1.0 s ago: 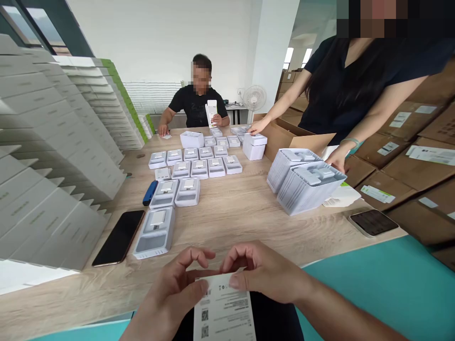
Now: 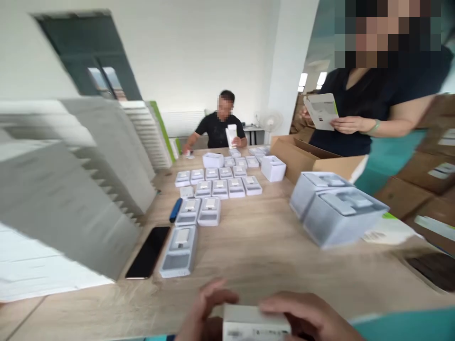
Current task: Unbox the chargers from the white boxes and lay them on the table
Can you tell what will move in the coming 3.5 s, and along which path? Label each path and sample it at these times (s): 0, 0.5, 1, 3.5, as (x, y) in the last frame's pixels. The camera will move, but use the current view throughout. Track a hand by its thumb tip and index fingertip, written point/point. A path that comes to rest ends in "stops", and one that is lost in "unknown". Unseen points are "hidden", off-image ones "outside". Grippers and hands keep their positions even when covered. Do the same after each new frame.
white and green charger box: (255, 324) (115, 267) outside outside

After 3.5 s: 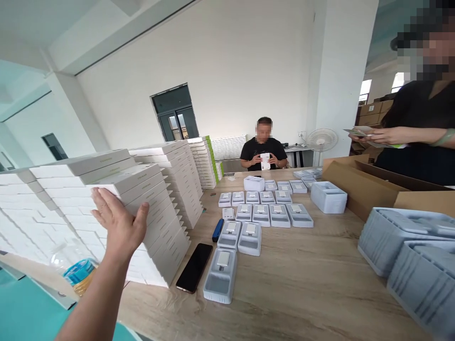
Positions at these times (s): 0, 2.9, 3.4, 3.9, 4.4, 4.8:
white and green charger box: hidden (306, 336) (305, 333) (295, 279) (281, 275) (292, 290)
left hand: (156, 202)/(102, 190) (286, 313)/(328, 331) unknown

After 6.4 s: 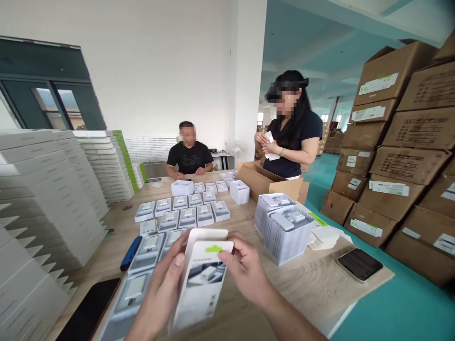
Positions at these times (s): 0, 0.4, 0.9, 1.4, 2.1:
white and green charger box: (201, 281) (204, 265) (208, 279) (199, 293) (214, 247)
left hand: (189, 255)/(189, 232) (206, 281)/(181, 247) (204, 314)/(188, 244) (202, 285)/(218, 246) (204, 254)/(204, 239)
right hand: (221, 251)/(218, 251) (226, 251)/(225, 228) (230, 253)/(217, 250) (227, 265)/(221, 256) (227, 254)/(216, 256)

